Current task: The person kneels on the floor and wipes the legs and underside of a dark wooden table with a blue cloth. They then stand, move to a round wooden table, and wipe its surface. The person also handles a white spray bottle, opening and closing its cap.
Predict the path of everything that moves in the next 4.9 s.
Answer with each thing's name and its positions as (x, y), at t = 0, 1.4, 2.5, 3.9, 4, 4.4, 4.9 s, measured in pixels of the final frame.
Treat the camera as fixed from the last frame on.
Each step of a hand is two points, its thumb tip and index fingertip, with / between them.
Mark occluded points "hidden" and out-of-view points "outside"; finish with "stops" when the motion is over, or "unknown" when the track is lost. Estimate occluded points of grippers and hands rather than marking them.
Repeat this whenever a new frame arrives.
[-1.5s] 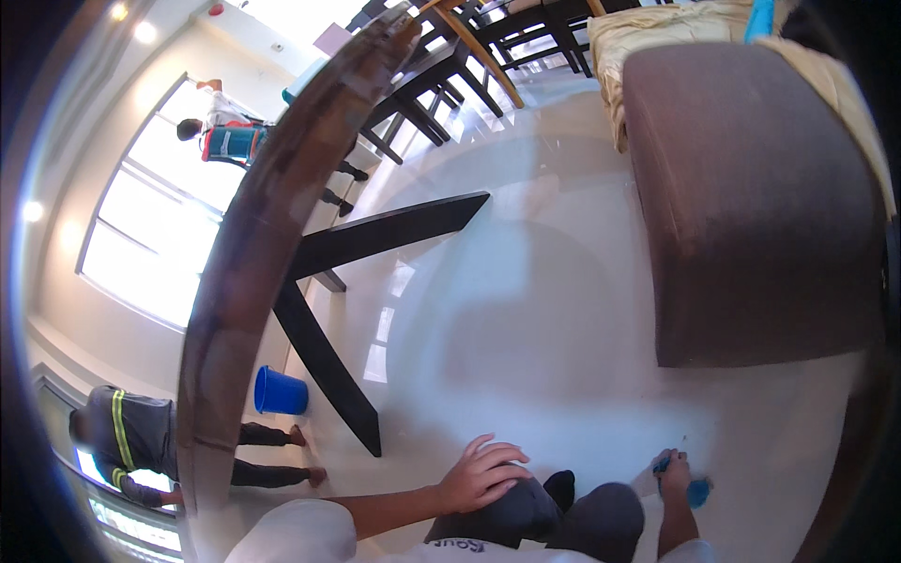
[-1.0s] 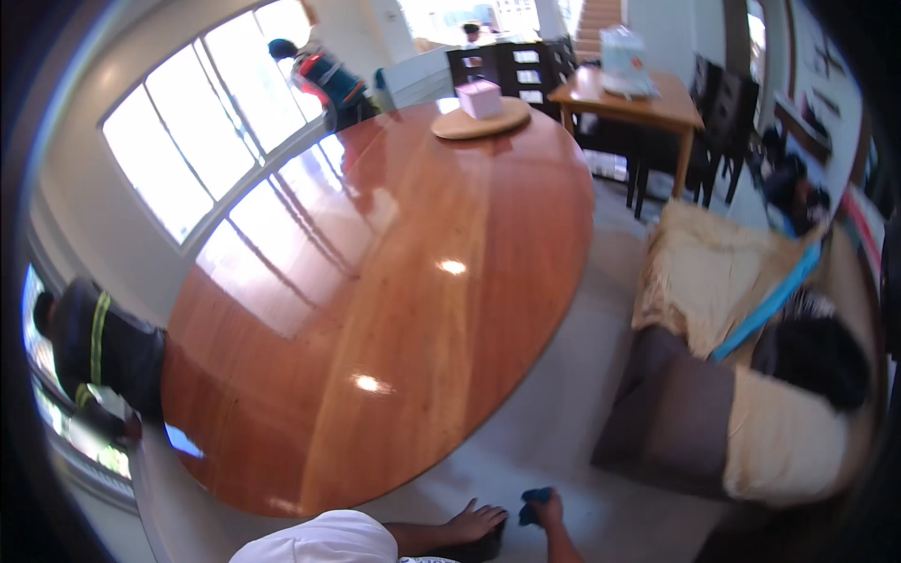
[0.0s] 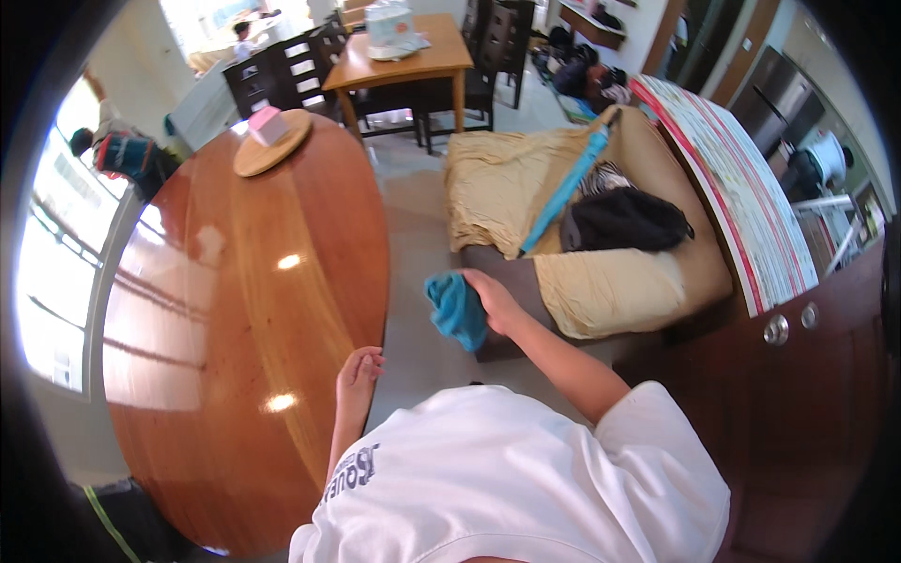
blue cleaning cloth: (456, 310) (443, 231) (383, 115) (350, 102) (362, 115) (380, 157) (426, 144)
left hand: (370, 358)/(379, 353) (234, 426)/(225, 417) (379, 127)/(373, 122) (361, 107)/(356, 108) (373, 115)/(368, 115) (383, 149)/(376, 149) (424, 137)/(420, 134)
right hand: (469, 273)/(452, 277) (442, 210)/(447, 211) (386, 104)/(383, 105) (368, 97)/(367, 100) (378, 106)/(376, 110) (412, 153)/(409, 155) (442, 141)/(434, 139)

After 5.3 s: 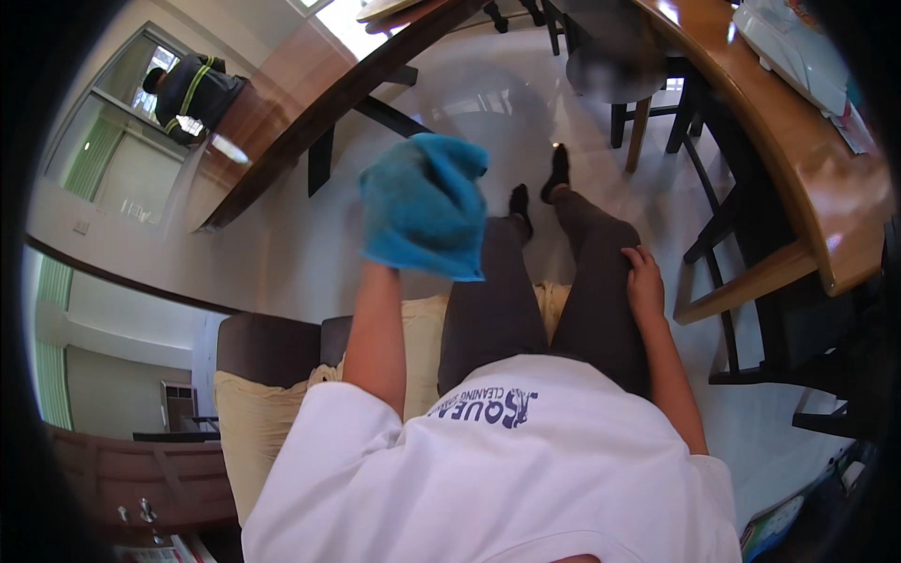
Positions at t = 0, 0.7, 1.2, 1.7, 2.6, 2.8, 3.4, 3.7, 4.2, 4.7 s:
blue cleaning cloth: (425, 205) (387, 254) (405, 236) (474, 174) (514, 272) (523, 273) (504, 266) (494, 265) (506, 268) (517, 271)
white plastic bottle: hidden hidden hidden (663, 211) (528, 198) (516, 198) (502, 188) (520, 198) (526, 199) (546, 204)
left hand: (450, 177)/(450, 161) (403, 231)/(397, 232) (421, 215)/(415, 213) (505, 157)/(509, 143) (549, 246)/(537, 209) (533, 240)/(552, 216) (486, 214)/(543, 211) (484, 197)/(557, 207) (504, 198)/(570, 211) (518, 202)/(583, 219)
right hand: (633, 268)/(630, 247) (636, 298)/(656, 282) (646, 303)/(662, 291) (673, 203)/(690, 188) (495, 161)/(542, 128) (483, 156)/(503, 127) (509, 160)/(507, 121) (519, 155)/(523, 119) (550, 166)/(527, 146) (556, 190)/(562, 154)

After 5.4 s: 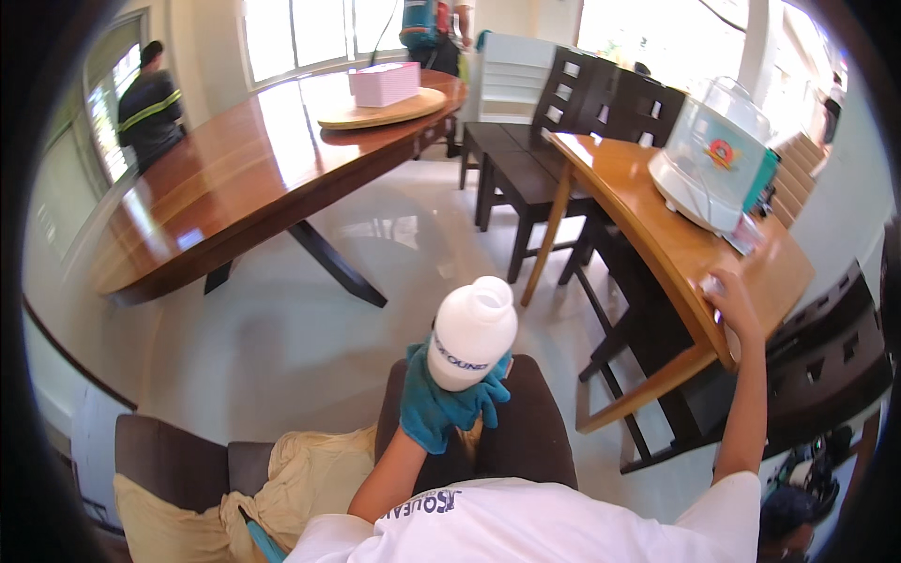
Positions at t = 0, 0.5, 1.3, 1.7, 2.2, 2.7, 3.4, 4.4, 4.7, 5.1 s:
blue cleaning cloth: (445, 403) (448, 404) (363, 297) (391, 336) (417, 333) (439, 337) (444, 339) (444, 344) (445, 337) (425, 321)
white plastic bottle: (470, 335) (487, 342) (516, 287) (493, 358) (486, 382) (521, 377) (522, 356) (522, 350) (521, 347) (504, 346)
left hand: (434, 339)/(492, 340) (467, 344)/(499, 340) (388, 297)/(376, 270) (402, 299)/(397, 305) (435, 304)/(446, 296) (464, 329)/(462, 313) (468, 320)/(464, 309) (457, 311)/(465, 310) (441, 304)/(453, 296) (414, 283)/(431, 294)
right hand: (705, 297)/(711, 270) (505, 371)/(503, 265) (522, 266)/(538, 234) (486, 326)/(488, 304) (457, 348)/(465, 324) (465, 349)/(482, 337) (467, 345)/(480, 328) (474, 344)/(481, 331) (471, 339)/(477, 322) (462, 331)/(469, 306)

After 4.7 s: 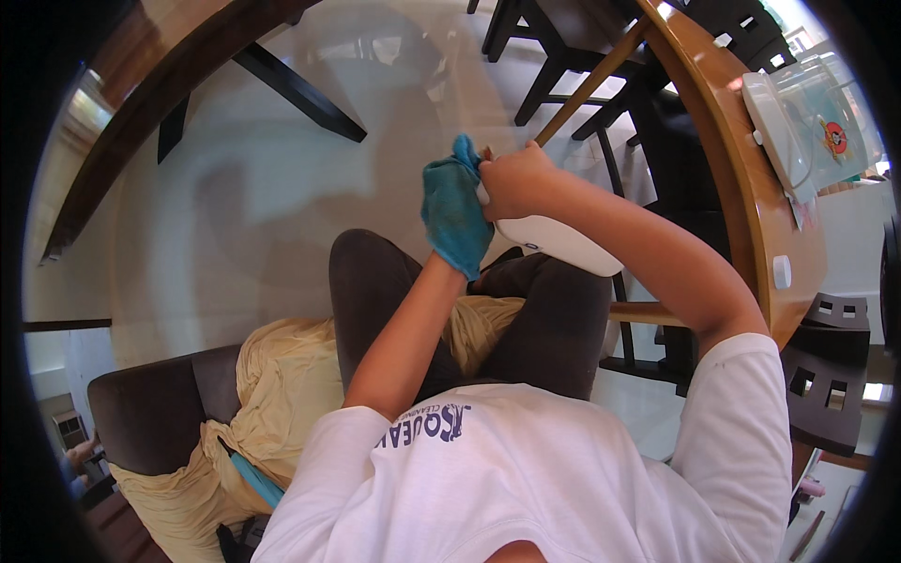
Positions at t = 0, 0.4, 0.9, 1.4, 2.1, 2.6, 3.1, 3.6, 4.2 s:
blue cleaning cloth: (456, 208) (432, 187) (430, 189) (441, 234) (432, 188) (426, 197) (437, 186) (471, 190) (493, 252)
white plastic bottle: (558, 239) (538, 238) (525, 222) (558, 216) (563, 229) (562, 235) (561, 241) (560, 247) (600, 333)
left hand: (457, 161)/(475, 151) (420, 130)/(446, 148) (480, 170)/(466, 169) (472, 218)/(462, 212) (457, 189)/(443, 162) (446, 191)/(438, 188) (445, 176)/(438, 174) (505, 182)/(482, 155) (514, 152)/(510, 209)
right hand: (493, 216)/(501, 190) (485, 208)/(497, 170) (505, 184)/(526, 152) (557, 205)/(571, 189) (570, 228)/(581, 221) unknown

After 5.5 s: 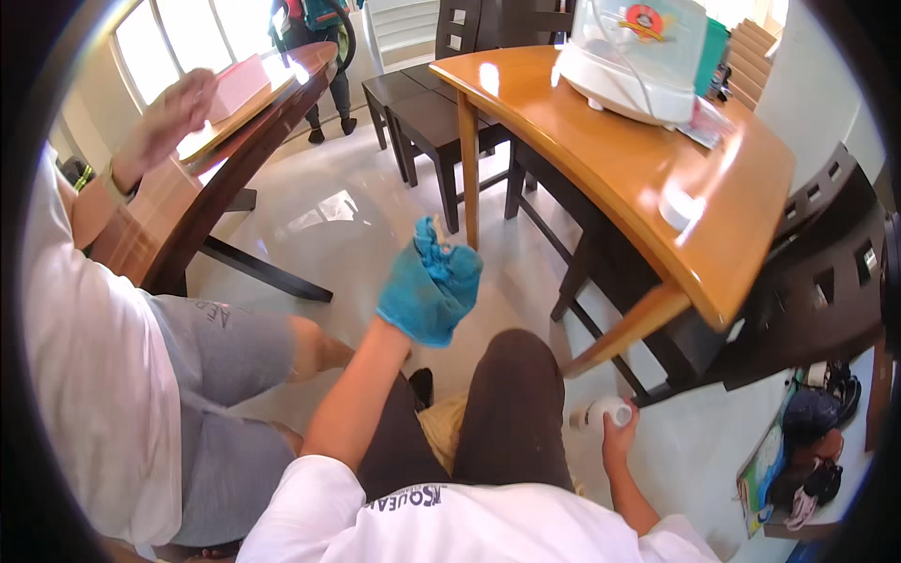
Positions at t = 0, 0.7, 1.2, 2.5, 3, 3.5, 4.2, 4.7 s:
blue cleaning cloth: (429, 286) (458, 262) (434, 207) (422, 12) outside outside outside outside
white plastic bottle: (600, 415) (590, 373) (584, 255) outside outside outside outside outside
white bottle cap: (679, 207) (679, 207) (679, 207) (679, 207) (679, 207) (679, 207) (598, 12) (555, 9)
left hand: (453, 221)/(452, 256) (482, 231)/(475, 239) (448, 169)/(458, 171) (456, 5)/(460, 7) outside outside outside outside
right hand: (608, 415)/(629, 400) (589, 380)/(614, 356) (588, 265)/(612, 227) outside outside (664, 11)/(672, 19) outside outside

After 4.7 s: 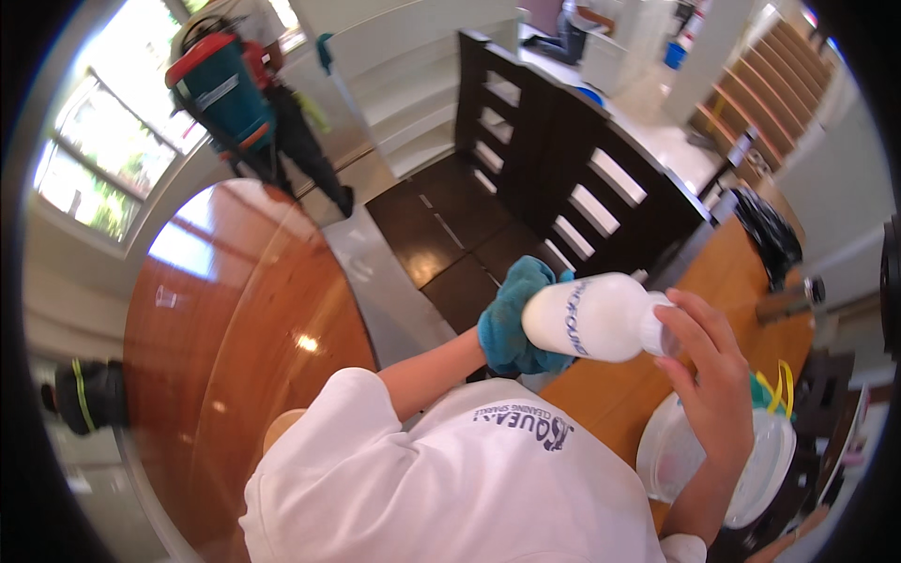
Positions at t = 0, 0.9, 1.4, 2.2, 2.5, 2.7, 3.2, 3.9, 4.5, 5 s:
blue cleaning cloth: (515, 321) (502, 312) (530, 336) (500, 432) (466, 472) (446, 489) (448, 531) (477, 527) (466, 515) (443, 513)
white plastic bottle: (591, 317) (576, 305) (596, 333) (556, 429) (514, 465) (497, 521) (499, 484) (544, 428) (541, 421) hidden
white bottle cap: (662, 327) (650, 316) (658, 347) (618, 453) (559, 496) hidden hidden hidden hidden hidden
left hand: (546, 284)/(558, 286) (529, 253)/(550, 268) (617, 290)/(624, 311) (516, 392)/(529, 398) (467, 433)/(482, 437) (440, 463)/(454, 464) (443, 510)/(453, 510) (480, 514)/(483, 507) (471, 502)/(470, 495) (408, 497)/(431, 479)
right hand: (664, 359)/(666, 316) (637, 345)/(642, 291) (654, 325)/(682, 321) (586, 466)/(599, 430) (528, 498)/(541, 474) (484, 521)/(494, 501) (499, 491)/(500, 475) (548, 436)/(555, 426) (543, 433)/(547, 429) (489, 472)/(485, 469)

